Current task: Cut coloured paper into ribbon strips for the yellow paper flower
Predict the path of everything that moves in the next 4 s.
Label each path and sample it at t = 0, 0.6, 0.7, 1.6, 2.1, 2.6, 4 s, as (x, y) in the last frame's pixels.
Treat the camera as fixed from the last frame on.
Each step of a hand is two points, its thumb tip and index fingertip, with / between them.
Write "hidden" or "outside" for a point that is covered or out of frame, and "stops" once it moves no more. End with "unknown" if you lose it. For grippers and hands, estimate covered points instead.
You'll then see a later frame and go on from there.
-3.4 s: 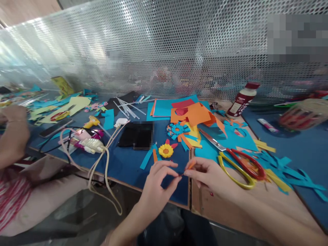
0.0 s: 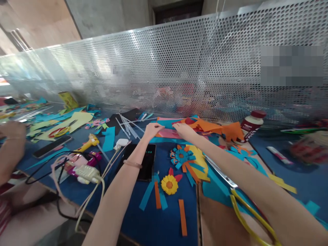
large pink paper sheet: (170, 134) (168, 130) (168, 129) (169, 132) (167, 130) hidden (182, 123)
blue paper sheet: (168, 124) (171, 122) (171, 121) (171, 123) (175, 125) (173, 118) hidden
left hand: (165, 127)/(163, 129) (162, 128)/(159, 123) (163, 132)/(159, 127) (162, 121)/(165, 130) (162, 126)/(163, 128) unknown
right hand: (176, 130)/(174, 127) (178, 127)/(175, 123) (177, 127)/(173, 121) (175, 130)/(178, 129) (179, 133)/(183, 133) (177, 128)/(179, 122) (178, 98)/(177, 102)

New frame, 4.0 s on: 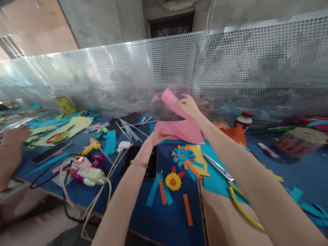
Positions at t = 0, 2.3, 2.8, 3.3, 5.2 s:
large pink paper sheet: (182, 124) (194, 113) (213, 110) (200, 142) (238, 104)
red and yellow handled scissors: (234, 189) (234, 189) (234, 189) (234, 189) (211, 157)
left hand: (164, 129)/(167, 129) (173, 72)/(180, 69) unknown
right hand: (177, 102)/(177, 105) (246, 130)/(217, 114) (266, 140)/(264, 124) (238, 159)/(232, 150) (222, 155)/(220, 158)

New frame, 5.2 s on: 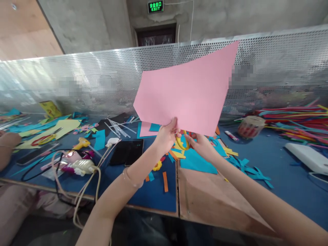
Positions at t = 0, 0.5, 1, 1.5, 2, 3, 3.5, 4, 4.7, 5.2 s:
large pink paper sheet: (186, 94) (207, 86) (149, 82) (137, 95) (146, 98) (144, 99) (144, 100) (143, 100) stops
red and yellow handled scissors: (183, 140) (194, 137) (204, 134) (191, 151) stops
left hand: (177, 117)/(177, 122) (190, 116)/(189, 121) (164, 113)/(176, 123) (157, 118)/(167, 124) (165, 123)/(173, 131) (165, 124)/(174, 132) stops

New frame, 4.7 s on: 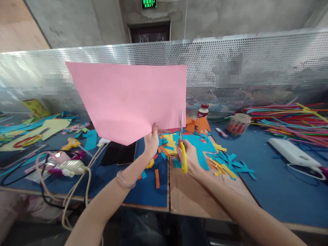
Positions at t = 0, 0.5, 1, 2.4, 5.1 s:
large pink paper sheet: (133, 99) (131, 98) hidden (134, 102) (141, 103)
right hand: (178, 147)/(179, 147) (178, 146)/(180, 148) (178, 145)/(181, 149) (172, 146)/(176, 147) (183, 139)/(184, 143)

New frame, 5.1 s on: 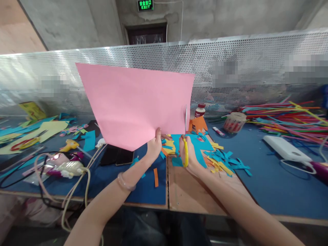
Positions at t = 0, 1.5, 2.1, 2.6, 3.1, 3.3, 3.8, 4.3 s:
large pink paper sheet: (138, 104) (133, 86) (151, 86) (156, 89) (160, 90) (161, 90) stops
red and yellow handled scissors: (186, 142) hidden (226, 157) stops
pink paper strip: hidden hidden (181, 134) (185, 137) (187, 139) stops
left hand: (159, 128)/(170, 140) (147, 116)/(150, 121) (156, 121)/(157, 129) (158, 124)/(159, 132) (161, 125)/(161, 132) stops

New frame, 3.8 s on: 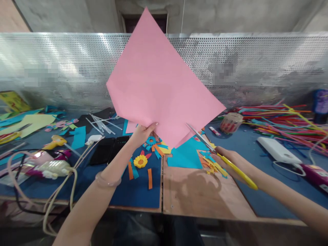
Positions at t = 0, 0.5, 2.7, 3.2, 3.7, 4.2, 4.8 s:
large pink paper sheet: (159, 85) (160, 86) (132, 118) (130, 116) (128, 116) stops
red and yellow handled scissors: (222, 156) (222, 158) (188, 141) stops
orange paper strip: (150, 178) (150, 178) (150, 178) (141, 171) (131, 168) (129, 166) (125, 167)
pink paper strip: (184, 140) (185, 140) (195, 155) stops
left hand: (159, 124)/(157, 130) (158, 125)/(157, 130) (138, 126)/(139, 124) (134, 125)/(135, 123) stops
right hand: (210, 154)/(215, 159) (210, 155)/(214, 159) (178, 143)/(176, 141) (142, 180)/(138, 179) (129, 171)/(129, 169) (128, 171)/(128, 167) (130, 172)/(126, 167)

